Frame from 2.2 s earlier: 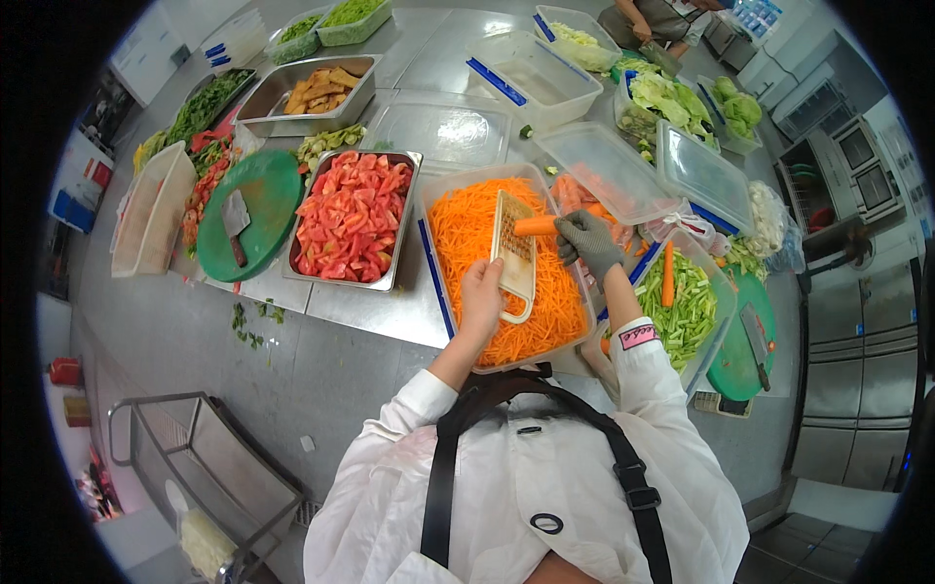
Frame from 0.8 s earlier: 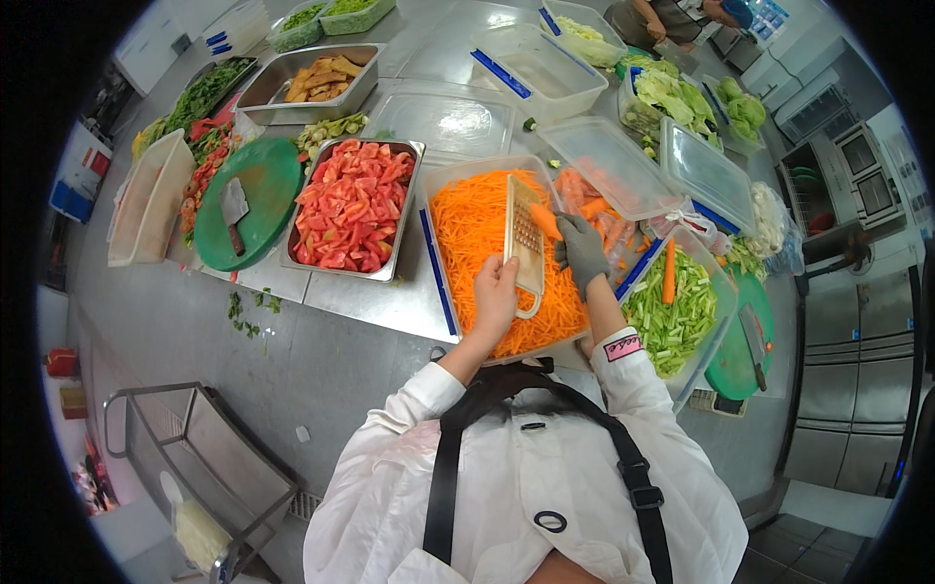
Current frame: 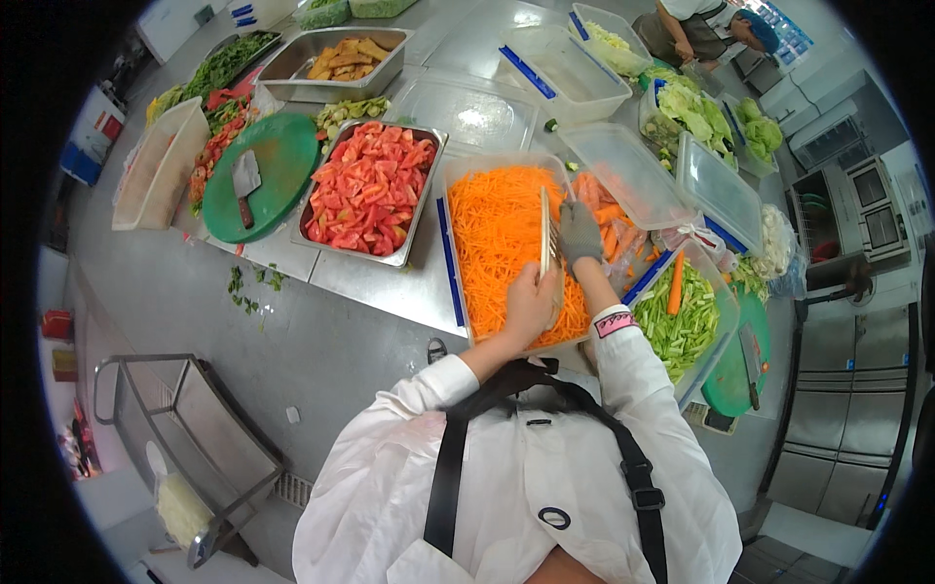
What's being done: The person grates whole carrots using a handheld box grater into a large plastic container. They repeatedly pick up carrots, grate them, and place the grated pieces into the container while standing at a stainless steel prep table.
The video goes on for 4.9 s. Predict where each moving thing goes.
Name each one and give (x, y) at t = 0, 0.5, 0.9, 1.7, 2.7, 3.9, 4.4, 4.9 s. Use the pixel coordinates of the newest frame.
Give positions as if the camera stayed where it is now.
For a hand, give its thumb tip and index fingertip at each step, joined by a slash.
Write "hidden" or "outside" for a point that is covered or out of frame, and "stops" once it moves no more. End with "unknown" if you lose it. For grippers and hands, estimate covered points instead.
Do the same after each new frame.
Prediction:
cream plastic handheld grater: (548, 245) (535, 236) (527, 234) (548, 245) (530, 226) (540, 242) (550, 251) (522, 266)
peeled carrot: (564, 213) (551, 223) (535, 243) (557, 207) (533, 226) (552, 177) (576, 164) hidden
left hand: (549, 269)/(549, 275) (534, 254)/(534, 260) (527, 257)/(530, 264) (541, 262)/(544, 272) (514, 240)/(520, 249) (523, 260)/(529, 269) (532, 269)/(534, 276) (488, 269)/(493, 275)
right hand: (562, 212)/(564, 211) (566, 218)/(564, 215) (548, 234)/(551, 230) (556, 201)/(562, 196) (534, 225)/(541, 219) (551, 175)/(559, 174) (545, 185)/(553, 163) (608, 203)/(612, 203)

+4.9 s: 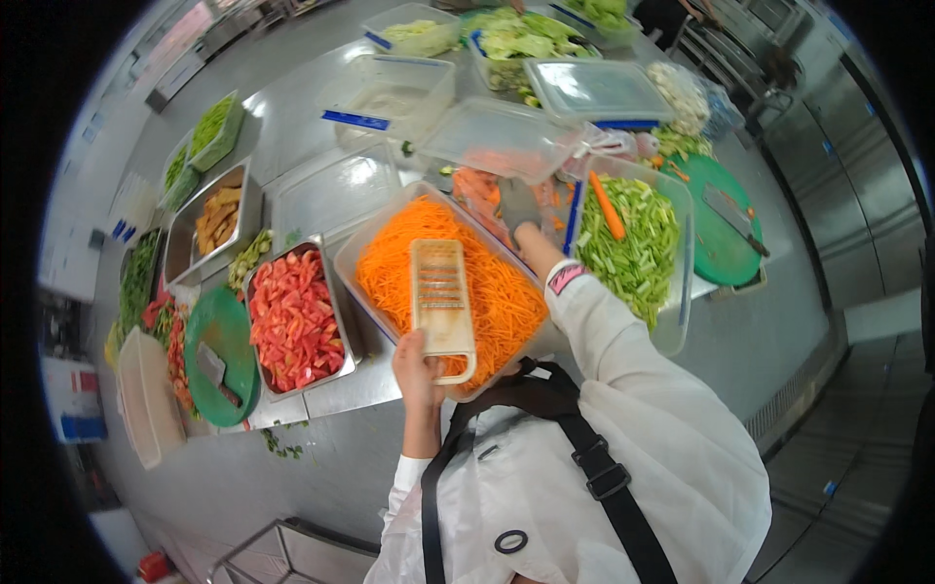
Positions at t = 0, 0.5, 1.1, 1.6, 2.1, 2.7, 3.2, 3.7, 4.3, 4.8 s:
cream plastic handheld grater: (441, 308) (429, 305) (435, 299) (449, 289) (449, 286) (433, 278) (447, 272) (444, 273) (437, 275) (434, 279)
thick peeled carrot: hidden (585, 308) (601, 264) (480, 274) (437, 236) (435, 246) (435, 214) (444, 211) (442, 233) (430, 262)
left hand: (415, 331)/(423, 333) (408, 331)/(409, 333) (416, 323)/(415, 323) (445, 311)/(442, 311) (456, 309)/(455, 307) (453, 289)/(454, 291) (466, 292)/(475, 301) (466, 294)/(475, 303) (430, 293)/(442, 298) (435, 296)/(448, 301)
right hand: (490, 185)/(497, 179) (604, 277)/(606, 270) (609, 258)/(612, 246) (500, 262)/(491, 257) (443, 237)/(445, 225) (440, 243)/(448, 232) (439, 209)/(452, 206) (440, 211)/(453, 201) (454, 246)/(464, 231) (442, 259)/(456, 249)

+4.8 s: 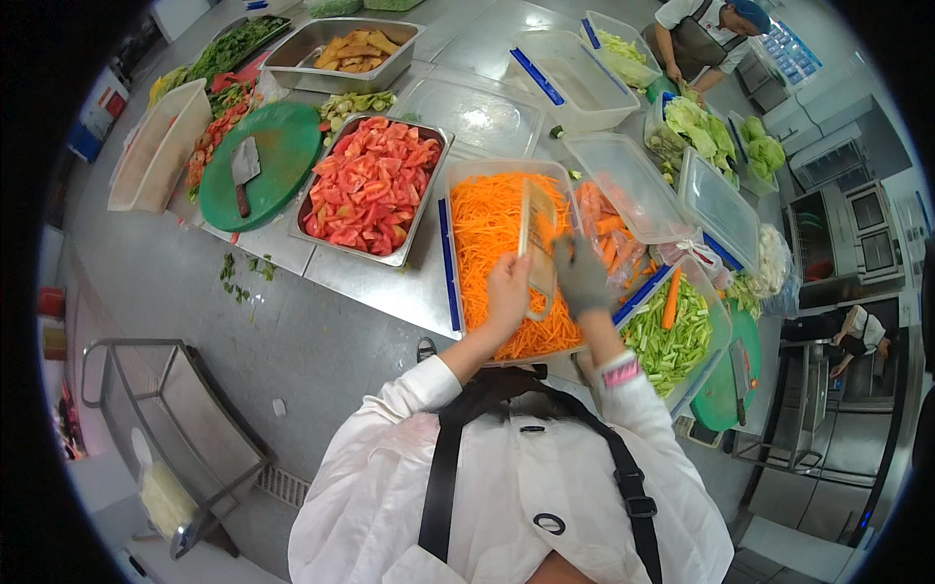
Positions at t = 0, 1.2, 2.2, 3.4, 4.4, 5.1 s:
cream plastic handheld grater: (536, 248) (558, 260) (544, 263) (548, 263) (540, 254) (529, 245)
thick peeled carrot: (546, 234) (578, 214) (561, 251) (560, 227) (548, 249) (537, 259)
left hand: (528, 261)/(532, 273) (545, 275)/(549, 285) (523, 263)/(525, 274) (536, 269)/(538, 284) (533, 270)/(535, 280) (521, 262)/(524, 272)
right hand: (559, 239)/(567, 241) (573, 215)/(582, 212) (568, 253)/(556, 234) (567, 234)/(570, 230) (555, 259)/(559, 256) (548, 261)/(550, 254)

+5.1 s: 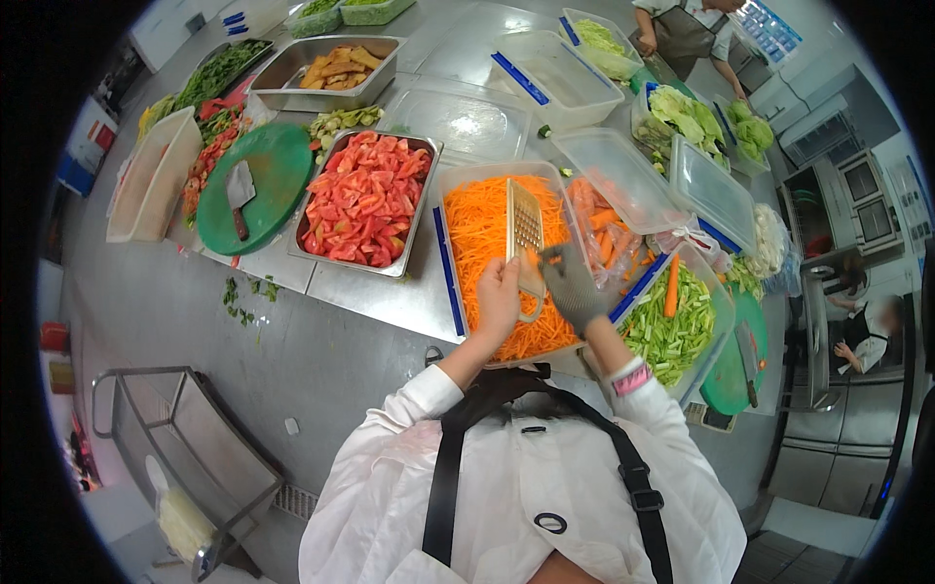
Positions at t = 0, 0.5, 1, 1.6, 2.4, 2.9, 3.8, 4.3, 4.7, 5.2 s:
cream plastic handheld grater: (524, 245) (541, 256) (532, 250) (529, 256) (515, 262) (524, 262) (513, 258) (492, 249) (498, 253) (490, 250)
thick peeled carrot: (533, 258) (548, 239) (545, 246) hidden hidden hidden hidden hidden hidden hidden
long peeled carrot: hidden hidden hidden hidden (603, 374) (639, 369) (665, 345) (569, 257) (568, 280) (549, 236)
left hand: (518, 263)/(522, 272) (532, 273)/(534, 285) (521, 265)/(525, 281) (505, 264)/(512, 274) (486, 261)/(494, 266) (494, 260)/(501, 267) (480, 257)/(488, 263) (461, 254)/(468, 261) (474, 259)/(481, 268) (475, 255)/(481, 266)
right hand: (545, 260)/(546, 252) (548, 244)/(552, 238) (549, 248)/(552, 242) (583, 204)/(588, 196) (609, 375)/(611, 372) (638, 352)/(644, 348) (660, 301)/(658, 308) (587, 229)/(580, 225) (573, 287)/(585, 272) (548, 240)/(556, 235)

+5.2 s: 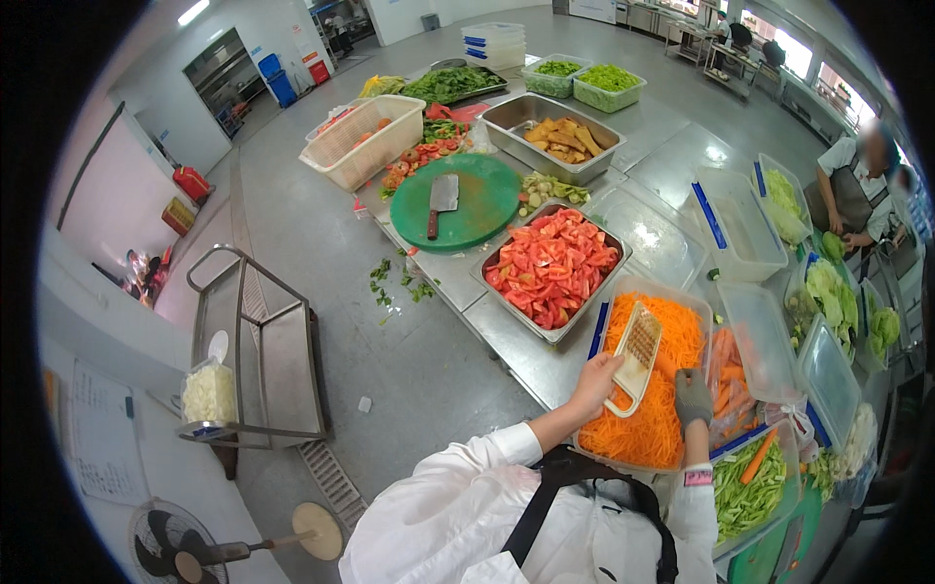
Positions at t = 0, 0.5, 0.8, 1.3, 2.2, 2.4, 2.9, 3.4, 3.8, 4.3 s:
cream plastic handheld grater: (634, 358) (655, 374) (657, 389) (667, 385) (657, 369) (668, 387) (663, 377) (674, 384) (673, 385) (673, 374)
long peeled carrot: (682, 368) (679, 350) (679, 361) (693, 365) (664, 394) (690, 356) (681, 349) (693, 363) stops
left hand: (621, 356)/(621, 367) (652, 378)/(648, 387) (658, 393)/(652, 403) (662, 391)/(658, 398) (655, 385)/(650, 393) (667, 402)/(659, 409) (664, 392)/(659, 398) (673, 408)/(666, 414) (673, 404)/(664, 410) (670, 396)/(663, 403)
right hand: (680, 371)/(688, 370) (682, 365)/(689, 358) (681, 372)/(690, 363) (692, 381)/(702, 366) (674, 404)/(680, 391) (690, 366)/(695, 364) (685, 356)/(688, 361) (698, 367)/(700, 373) (694, 383)/(698, 388) (694, 375)/(696, 376)

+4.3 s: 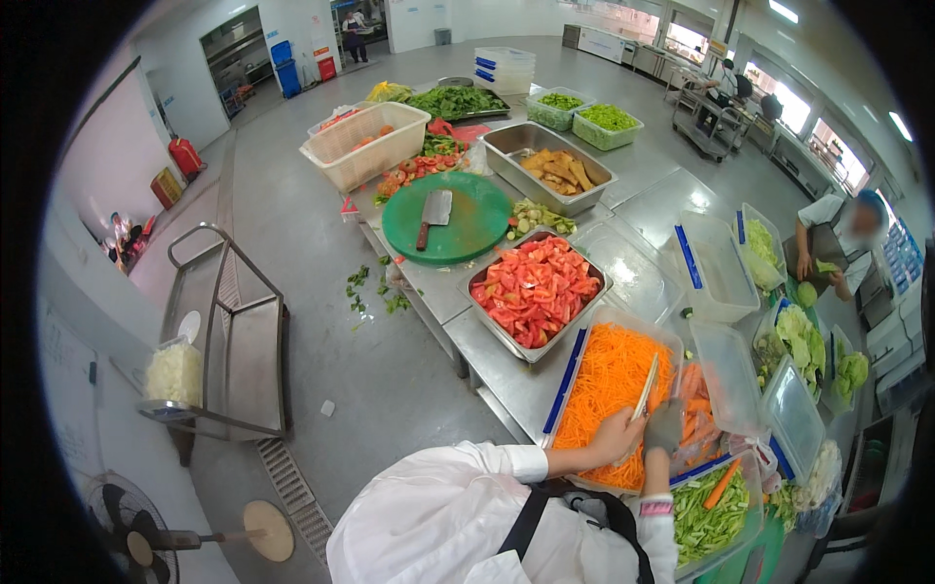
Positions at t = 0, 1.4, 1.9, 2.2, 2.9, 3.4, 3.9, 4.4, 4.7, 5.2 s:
cream plastic handheld grater: (644, 400) (647, 391) (639, 396) (645, 420) (638, 419) (643, 429) (641, 409) (636, 435) (633, 423) (652, 420)
long peeled carrot: (660, 396) (658, 409) (641, 414) (670, 383) (656, 398) (647, 406) (638, 415) (647, 402) (652, 396) (655, 424)
left hand: (640, 419)/(633, 426) (646, 414)/(640, 420) (636, 418)/(630, 425) (635, 427)/(631, 436) (627, 422)/(623, 433) (631, 428)/(625, 440) (625, 405)/(623, 416) (624, 434)/(621, 441) (618, 420)/(616, 427) (632, 421)/(631, 429)
right hand: (664, 402)/(665, 404) (661, 407)/(665, 408) (641, 418)/(653, 420) (672, 379)/(679, 382) (654, 397)/(659, 400) (667, 380)/(669, 387) (674, 391)/(674, 394) (657, 383)/(668, 365) (646, 396)/(652, 371) (681, 385)/(691, 372)

